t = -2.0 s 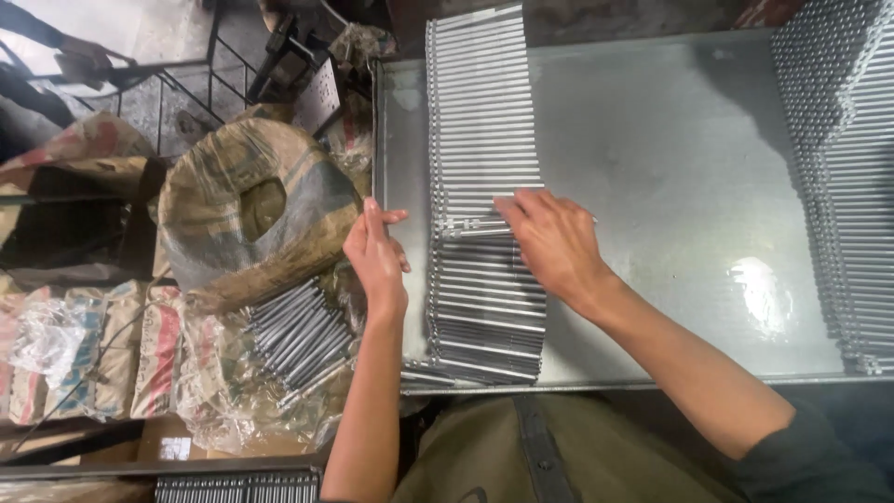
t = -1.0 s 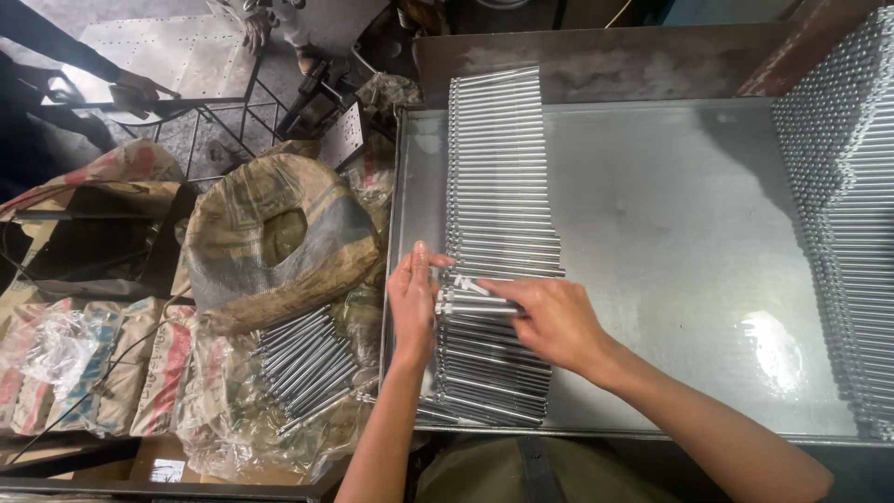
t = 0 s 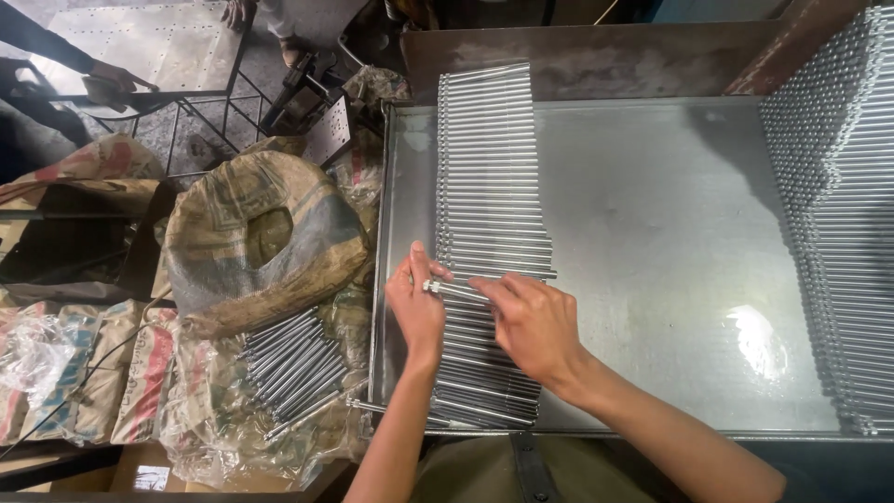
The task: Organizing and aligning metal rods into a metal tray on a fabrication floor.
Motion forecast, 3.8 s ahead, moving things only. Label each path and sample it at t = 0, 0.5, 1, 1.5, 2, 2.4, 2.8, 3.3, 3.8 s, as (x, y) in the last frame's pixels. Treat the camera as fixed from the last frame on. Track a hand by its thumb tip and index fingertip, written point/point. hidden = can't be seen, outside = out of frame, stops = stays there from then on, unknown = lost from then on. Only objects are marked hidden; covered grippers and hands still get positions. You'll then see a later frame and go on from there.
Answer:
small round metal ring gauge: hidden hidden hidden hidden hidden (393, 257) (426, 239) (428, 162) (428, 82)
bunch of shiny metal rods: (472, 293) (472, 285) (480, 294) (482, 286) (477, 292) (490, 280) (488, 255) (488, 159) (482, 62)
left hand: (417, 241)/(450, 278) (401, 247)/(438, 274) (426, 239)/(452, 273) (346, 230)/(382, 255) (412, 242)/(438, 279) (425, 248)/(411, 221) (455, 228)/(433, 201) (450, 147)/(430, 130) (445, 77)/(426, 53)
right hand: (494, 306)/(477, 293) (510, 300)/(487, 273) (497, 294)/(478, 278) (491, 305)/(482, 280) (470, 303)/(450, 294) (495, 300)/(484, 265) (488, 295)/(468, 273) (496, 199)/(467, 163) (479, 105)/(471, 74)

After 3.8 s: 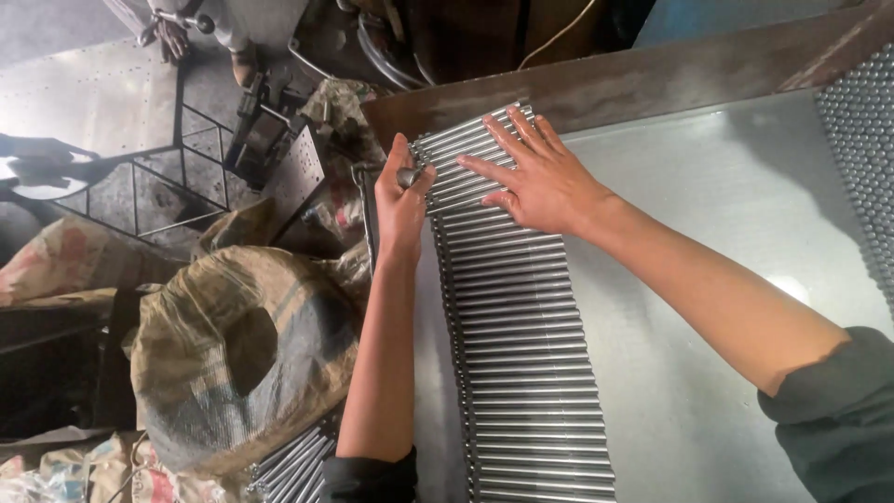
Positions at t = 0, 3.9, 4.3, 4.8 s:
small round metal ring gauge: (408, 176) (398, 496) outside (505, 482)
bunch of shiny metal rods: hidden outside (865, 295) (613, 496)
left hand: (430, 170)/(399, 137) (380, 473)/(393, 478) (391, 486)/outside (496, 431)/(523, 477)
right hand: (480, 203)/(462, 162) (880, 279)/(892, 277) (827, 292)/(826, 287) outside

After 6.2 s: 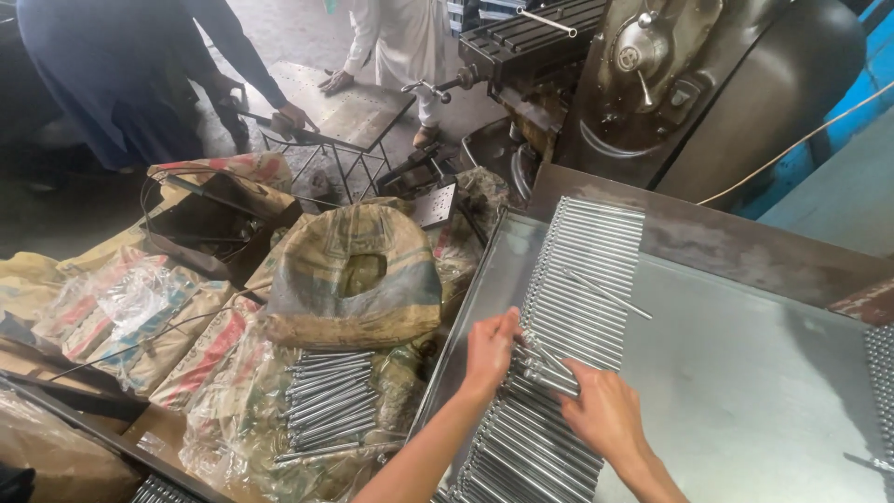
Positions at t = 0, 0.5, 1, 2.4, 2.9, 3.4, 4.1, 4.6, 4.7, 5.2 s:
small round metal ring gauge: hidden hidden hidden hidden hidden hidden hidden (484, 319) (488, 321) (543, 267)
bunch of shiny metal rods: (550, 373) (546, 378) (561, 370) (554, 372) (549, 371) (563, 376) (561, 370) (581, 368) (579, 357) (592, 281)
left hand: (515, 309)/(524, 342) (534, 315)/(539, 350) (521, 310)/(525, 349) (519, 314)/(521, 353) (532, 319)/(527, 358) (521, 310)/(527, 348) (528, 313)/(535, 350) (510, 319)/(505, 306) (508, 324)/(508, 299) (561, 274)/(550, 238)
right hand: (561, 392)/(561, 372) (574, 404)/(545, 354) (542, 385)/(542, 388) (544, 383)/(548, 405) (543, 385)/(533, 386) (549, 373)/(539, 371) (549, 372)/(538, 361) (561, 400)/(558, 370) (573, 386)/(563, 351) (584, 305)/(580, 279)

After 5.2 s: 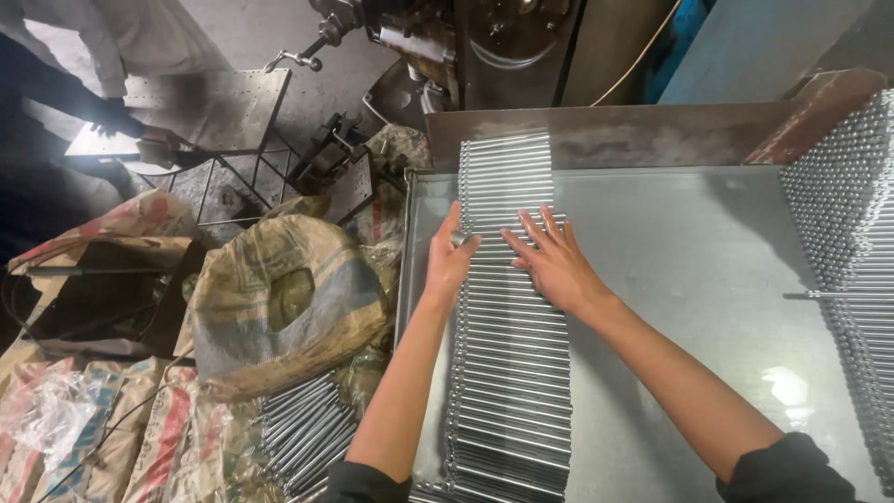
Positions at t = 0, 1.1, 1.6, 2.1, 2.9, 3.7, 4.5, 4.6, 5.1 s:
small round metal ring gauge: (458, 239) (448, 245) (470, 280) (492, 316) (413, 387) hidden hidden hidden hidden
bunch of shiny metal rods: hidden hidden hidden (892, 260) (687, 321) (519, 359) (502, 327) (503, 329) (496, 323)
right hand: (513, 263)/(501, 236) (731, 270)/(769, 246) outside (852, 274)/(887, 230) (669, 303)/(673, 303) (518, 384)/(529, 390) (526, 341)/(508, 315) (538, 346)/(505, 321) (520, 338)/(508, 316)

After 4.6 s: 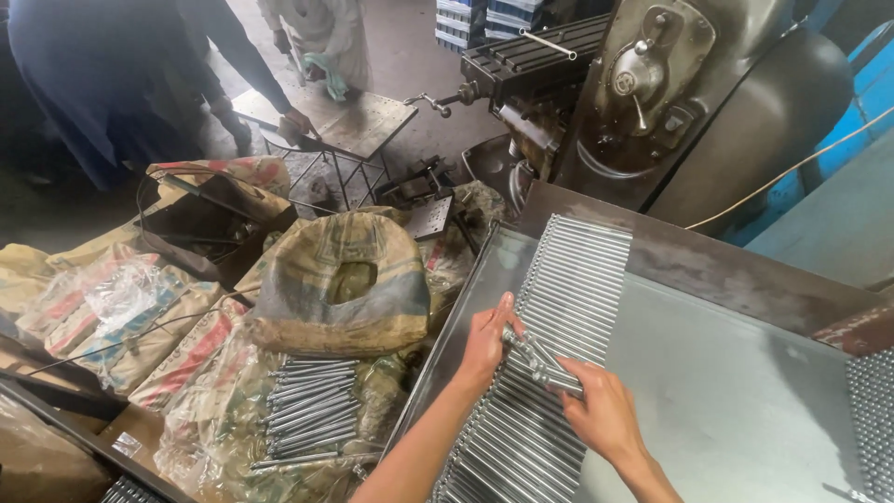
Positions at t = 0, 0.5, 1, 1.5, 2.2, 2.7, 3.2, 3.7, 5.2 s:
left hand: (510, 294)/(522, 337) (501, 299)/(512, 331) (515, 304)/(500, 345) (510, 309)/(516, 339) (480, 299)/(497, 335) (523, 325)/(523, 364) (522, 320)/(516, 360) (503, 318)/(518, 343) (513, 315)/(525, 348)
right hand: (573, 395)/(550, 362) (559, 381)/(554, 359) (558, 396)/(553, 373) (539, 384)/(556, 396) (533, 389)/(532, 378) (542, 387)/(542, 396) (535, 395)/(531, 396) (575, 395)/(554, 363) (543, 382)/(521, 361)

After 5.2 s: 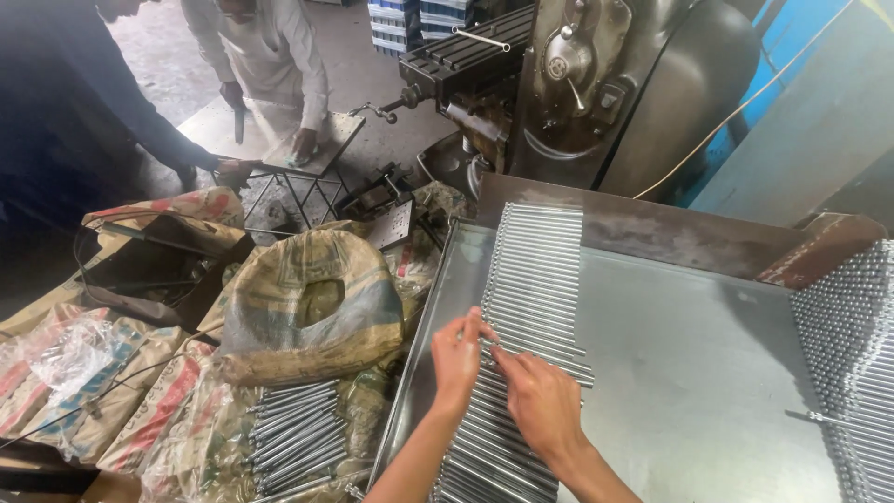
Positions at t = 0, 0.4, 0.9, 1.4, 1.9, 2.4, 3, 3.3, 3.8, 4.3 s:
small round metal ring gauge: hidden (449, 321) (482, 289) (492, 286) (500, 321) (481, 336) (458, 353) (434, 361) (393, 374) (412, 373)
bunch of shiny metal rods: (531, 363) (531, 364) (533, 300) hidden hidden hidden hidden hidden hidden hidden
bunch of shiny metal rods: hidden hidden hidden hidden hidden hidden (834, 402) (824, 402) (761, 397) (733, 474)
left hand: (478, 309)/(495, 339) (472, 314)/(463, 290) (502, 292)/(487, 259) (512, 293)/(500, 261) (529, 317)/(518, 307) (480, 348)/(489, 328) (479, 342)/(470, 324) (430, 369)/(432, 347) (403, 346)/(403, 344) (416, 348)/(421, 350)
right hand: (519, 368)/(494, 352) (544, 386)/(529, 349) (535, 325)/(532, 299) (570, 309)/(619, 278) (840, 414)/outside (892, 416)/outside (818, 426)/(839, 376) (817, 421)/(817, 391) (743, 375)/(784, 364) (715, 429)/(757, 417)

